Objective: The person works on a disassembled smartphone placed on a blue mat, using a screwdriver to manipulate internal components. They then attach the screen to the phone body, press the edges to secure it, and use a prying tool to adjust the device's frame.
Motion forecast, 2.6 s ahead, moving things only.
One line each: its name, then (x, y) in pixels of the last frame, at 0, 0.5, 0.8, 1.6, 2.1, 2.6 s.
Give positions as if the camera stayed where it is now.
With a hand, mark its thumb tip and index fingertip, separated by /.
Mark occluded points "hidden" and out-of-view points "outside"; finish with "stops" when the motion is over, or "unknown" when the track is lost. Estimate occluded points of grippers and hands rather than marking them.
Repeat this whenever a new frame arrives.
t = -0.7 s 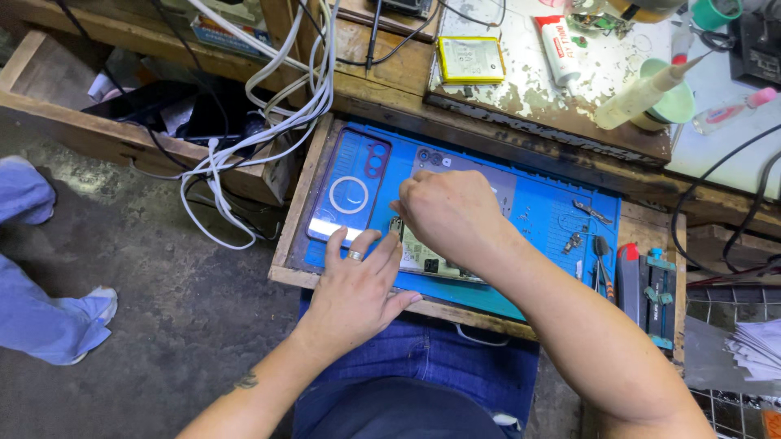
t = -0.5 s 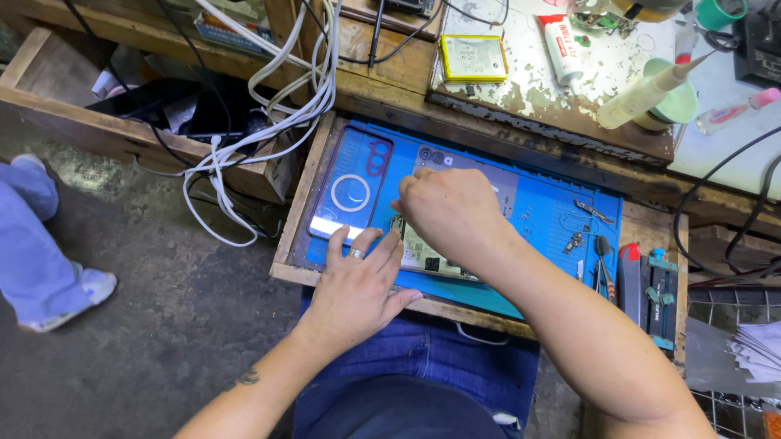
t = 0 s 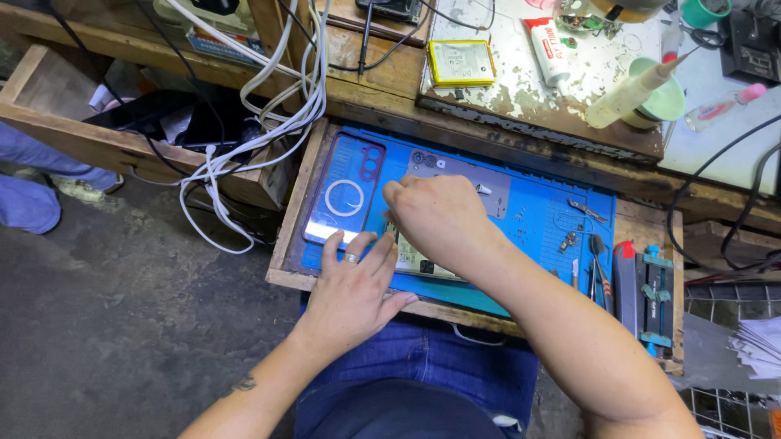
silver precision screwdriver: hidden (595, 216) (622, 285) (606, 292) (599, 287) (592, 282)
left hand: (411, 300)/(390, 247) (431, 271)/(424, 246) (506, 245)/(502, 247) (521, 242)/(515, 243) (516, 248)/(509, 249) (518, 253)/(513, 251)
right hand: (391, 215)/(401, 206) (580, 216)/(610, 202) (606, 283)/(650, 273) (594, 292)/(631, 286) (584, 282)/(623, 277) (578, 277)/(615, 278)

